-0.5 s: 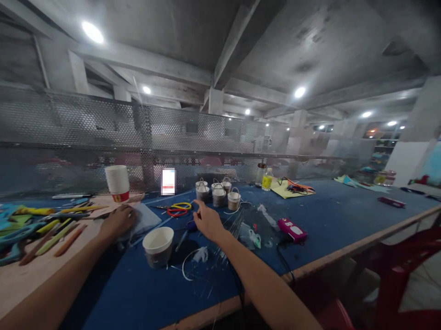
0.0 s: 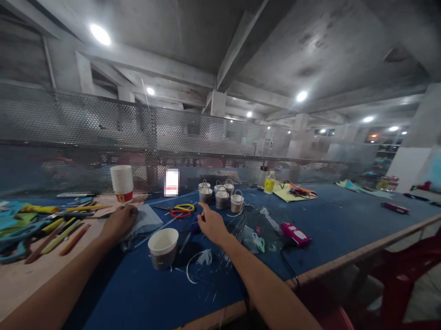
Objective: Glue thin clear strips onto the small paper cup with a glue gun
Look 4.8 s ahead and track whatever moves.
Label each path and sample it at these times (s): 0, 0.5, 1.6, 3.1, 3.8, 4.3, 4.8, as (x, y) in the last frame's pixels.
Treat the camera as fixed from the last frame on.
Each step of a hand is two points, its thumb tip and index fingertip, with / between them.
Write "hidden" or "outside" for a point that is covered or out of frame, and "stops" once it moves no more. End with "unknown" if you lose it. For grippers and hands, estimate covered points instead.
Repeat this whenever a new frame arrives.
left hand: (135, 214)/(138, 213) (140, 207)/(141, 198) (135, 212)/(138, 207) unknown

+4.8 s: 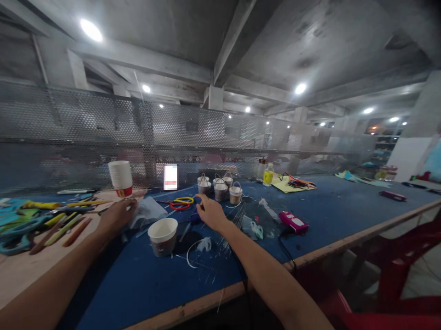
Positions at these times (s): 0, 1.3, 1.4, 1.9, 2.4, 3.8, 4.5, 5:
small paper cup: (163, 237) (163, 237) (163, 237) (163, 237) (163, 237) (159, 216) (171, 215) (167, 213)
clear plastic bag: (148, 212) (147, 212) (147, 213) (135, 214) stops
left hand: (137, 204)/(137, 206) (141, 203)/(138, 209) (142, 203)/(137, 208) (141, 195)/(137, 193) (158, 239)/(158, 210) (162, 219)/(171, 209) (169, 220)/(179, 208) (163, 218)/(176, 206)
right hand: (198, 205)/(195, 195) (198, 205)/(196, 195) (198, 205)/(195, 195) (199, 204)/(196, 195) (197, 206)/(193, 196) (192, 203)/(188, 202) (192, 207)/(185, 204) (179, 211)/(181, 215)

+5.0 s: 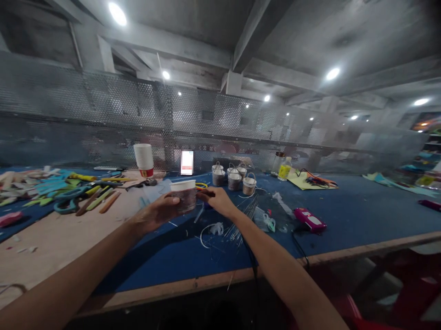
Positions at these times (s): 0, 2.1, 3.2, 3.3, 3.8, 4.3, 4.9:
right hand: (194, 195)/(196, 199) (202, 190)/(202, 189) (196, 195)/(198, 195) (197, 194)/(199, 195) (196, 194)/(197, 194) stops

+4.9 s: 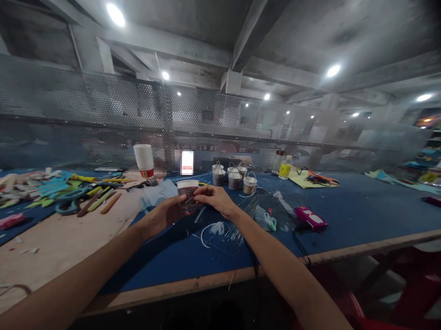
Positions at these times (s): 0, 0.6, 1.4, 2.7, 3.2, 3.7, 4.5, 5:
small paper cup: (188, 194) (189, 197) (187, 199) (185, 197) (179, 192) (171, 189) (172, 189) (179, 191)
blue glue gun: (207, 204) (207, 204) (207, 204) (207, 204) (207, 204) (212, 199) (214, 191) (213, 183)
left hand: (188, 196)/(197, 191) (190, 201)/(197, 194) (192, 202)/(198, 194) (191, 200)/(196, 195) (188, 197)/(186, 188) (181, 192)/(177, 185) (178, 194)/(179, 188) (184, 193)/(186, 188)
right hand: (194, 199)/(195, 195) (195, 193)/(196, 193) (190, 195)/(193, 197) (188, 198)/(191, 200) (204, 188)/(203, 189) (215, 204)/(219, 198) (219, 198)/(220, 191) (202, 190)/(206, 197)

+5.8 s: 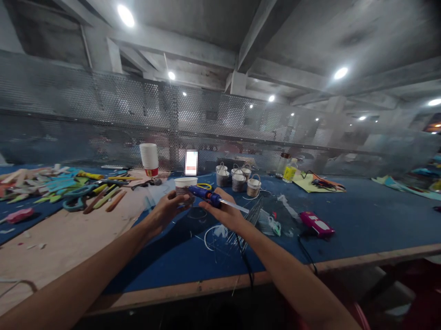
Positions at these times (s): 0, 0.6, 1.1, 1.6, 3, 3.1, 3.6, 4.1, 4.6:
blue glue gun: (206, 195) (205, 197) (206, 197) (206, 197) (210, 194) (210, 194) (211, 193) (212, 192) (219, 192)
left hand: (191, 195)/(191, 191) (191, 195)/(191, 191) (191, 195)/(190, 191) (190, 194)/(190, 192) (186, 192)/(191, 187) (185, 192)/(191, 187) stops
right hand: (200, 204)/(204, 200) (199, 205)/(203, 203) (201, 204)/(206, 205) (200, 205)/(206, 203) (203, 201)/(206, 198) (203, 201)/(206, 198) (203, 200)/(205, 197) (204, 198)/(206, 196) (218, 200)/(224, 192)

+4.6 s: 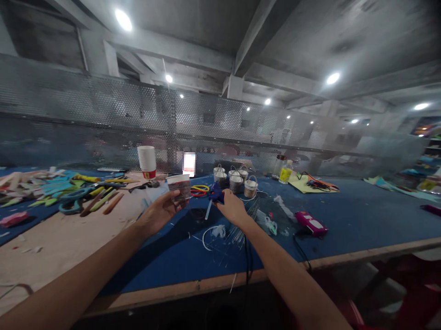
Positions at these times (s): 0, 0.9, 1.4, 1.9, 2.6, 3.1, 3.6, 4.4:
small paper cup: (179, 189) (185, 192) (187, 197) (188, 199) (187, 199) (187, 200) stops
blue glue gun: (216, 193) (207, 207) stops
left hand: (181, 191)/(184, 186) (190, 197)/(192, 190) (192, 200)/(198, 194) (189, 196)/(198, 194) (190, 199)/(197, 193) (190, 205)/(196, 195) (197, 203)/(202, 195) (194, 199)/(201, 195)
right hand: (215, 202)/(222, 194) (197, 198)/(200, 201) (196, 192)/(197, 193) (199, 193)/(200, 196) stops

